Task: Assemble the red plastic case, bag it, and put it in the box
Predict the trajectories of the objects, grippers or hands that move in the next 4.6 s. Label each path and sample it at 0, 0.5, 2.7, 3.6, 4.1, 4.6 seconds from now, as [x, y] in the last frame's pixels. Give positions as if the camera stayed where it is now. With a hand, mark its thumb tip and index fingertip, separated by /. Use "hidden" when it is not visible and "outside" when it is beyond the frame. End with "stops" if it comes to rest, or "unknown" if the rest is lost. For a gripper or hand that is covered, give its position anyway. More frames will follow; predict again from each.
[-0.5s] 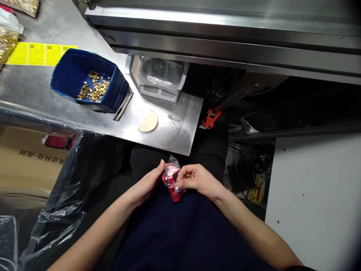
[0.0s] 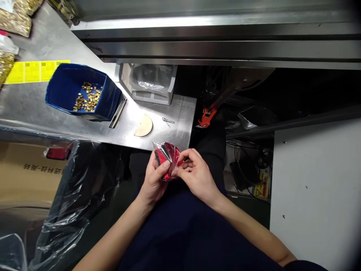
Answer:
red plastic case in clear bag: [168, 160] [163, 159] outside hidden hidden hidden
left hand: [170, 161]/[168, 149] [153, 155]/[157, 148] outside [85, 96]/[93, 100] [94, 94]/[90, 95] [95, 92]/[98, 98]
right hand: [171, 171]/[176, 167] [169, 173]/[167, 167] [168, 151]/[168, 150] [169, 149]/[166, 148] [170, 146]/[167, 146] [168, 144]/[164, 144]

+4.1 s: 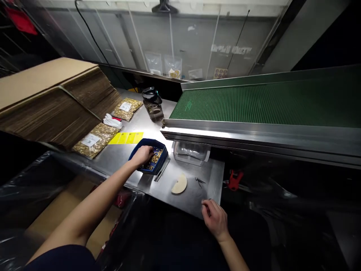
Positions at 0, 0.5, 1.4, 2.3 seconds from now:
small brass inserts: hidden [166, 168] [245, 222] [269, 239]
left hand: [157, 153]/[154, 154] [173, 166]/[169, 166] [250, 228]/[242, 214] [271, 237]/[258, 219]
right hand: [206, 207]/[203, 205] [207, 205]/[203, 205] [260, 228]/[255, 223] [274, 241]/[269, 239]

